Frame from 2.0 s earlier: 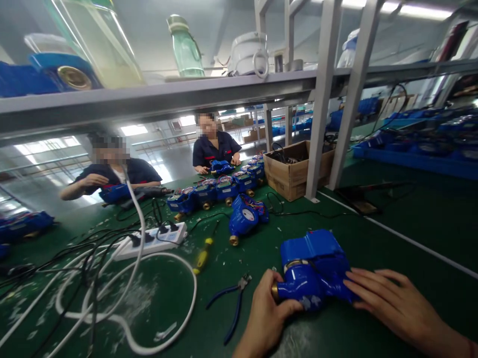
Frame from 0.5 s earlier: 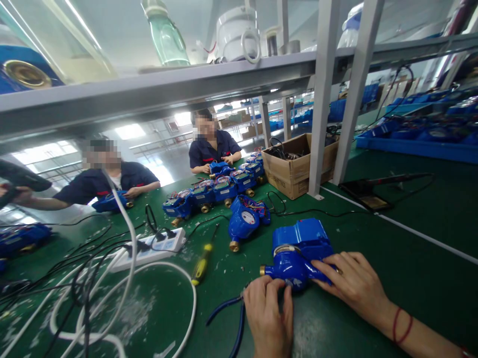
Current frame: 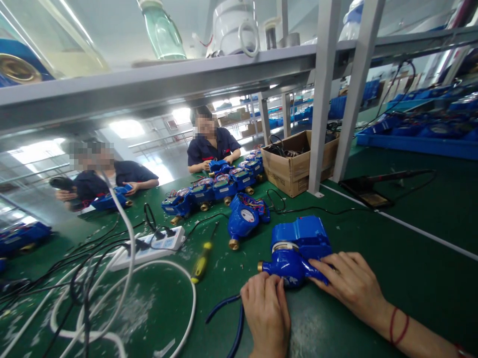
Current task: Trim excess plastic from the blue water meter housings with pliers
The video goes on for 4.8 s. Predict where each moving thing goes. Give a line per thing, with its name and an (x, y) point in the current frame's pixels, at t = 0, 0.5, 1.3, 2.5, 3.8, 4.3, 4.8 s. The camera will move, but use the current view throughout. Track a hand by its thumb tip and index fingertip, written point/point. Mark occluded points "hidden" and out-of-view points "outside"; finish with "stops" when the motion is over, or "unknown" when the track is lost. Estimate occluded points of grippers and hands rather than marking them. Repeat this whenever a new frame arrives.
blue-handled cutting pliers: (236, 303) (236, 303) (236, 303) (232, 305) (266, 273) stops
left hand: (277, 282)/(280, 280) (276, 282)/(279, 281) (289, 295)/(294, 300) (235, 314)/(231, 300) (262, 283)/(266, 266) (260, 279)/(266, 265) (262, 278)/(267, 266)

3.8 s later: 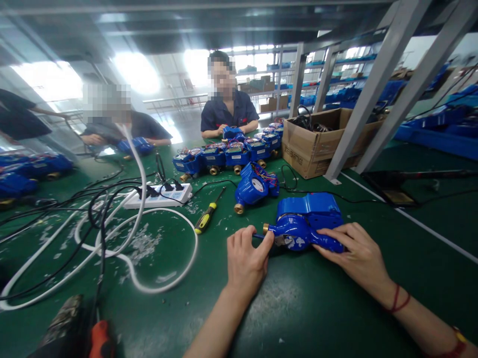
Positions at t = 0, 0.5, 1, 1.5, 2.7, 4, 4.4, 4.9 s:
blue-handled cutting pliers: (267, 240) (269, 240) (269, 242) (270, 244) (267, 244) (273, 242) (274, 246) (274, 260)
left hand: (263, 247)/(270, 233) (261, 243)/(271, 232) (264, 242)/(271, 233) (262, 245)/(270, 236) (262, 246)/(268, 237) (266, 245)/(273, 235) (264, 247)/(272, 242) (263, 253)/(272, 251)

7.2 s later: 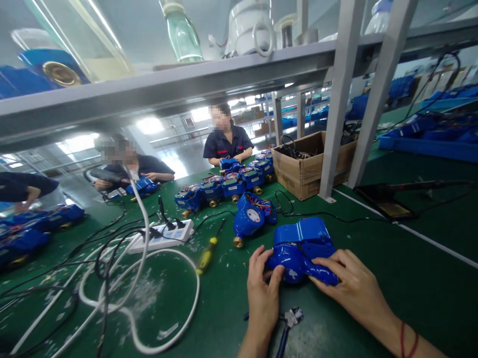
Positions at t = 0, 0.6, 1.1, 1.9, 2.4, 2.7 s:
blue water meter with brass fittings: (301, 250) (347, 248) (376, 244) stops
left hand: (276, 264)/(271, 252) (302, 270)/(296, 243) (355, 286)/(344, 248) (379, 296)/(351, 252) (363, 289)/(346, 245) (340, 254)/(346, 251)
right hand: (315, 274)/(315, 262) (362, 283)/(360, 267) (387, 269)/(387, 259) (382, 266)/(388, 256) (382, 266)/(389, 258) (384, 269)/(385, 261)

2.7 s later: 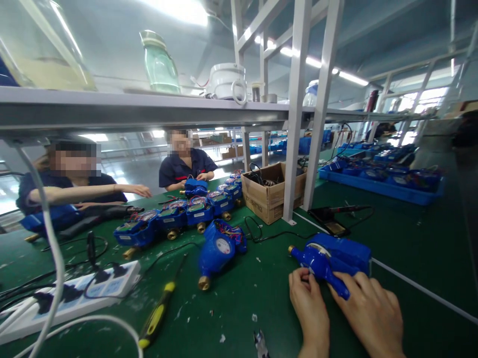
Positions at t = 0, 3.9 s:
blue water meter with brass fittings: (330, 260) outside
left hand: (306, 277)/(310, 272) outside/(222, 357)

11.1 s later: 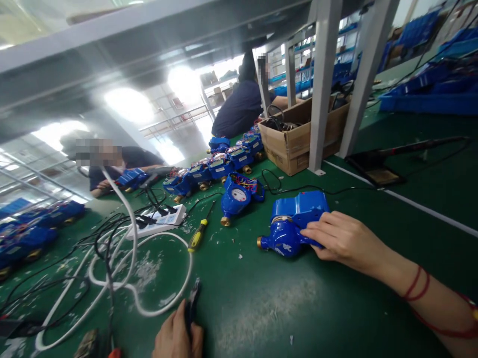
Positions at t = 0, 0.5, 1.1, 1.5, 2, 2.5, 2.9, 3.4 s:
blue-handled cutting pliers: (190, 306) (263, 254) (279, 237) (280, 235) (280, 235) (268, 247) (264, 260) (270, 253)
left hand: (191, 317)/(184, 300) (251, 264)/(262, 251) (263, 241)/(283, 236) (268, 245)/(284, 235) (268, 245)/(283, 236) (253, 248)/(270, 239) (259, 262)/(258, 245) (261, 255)/(268, 241)

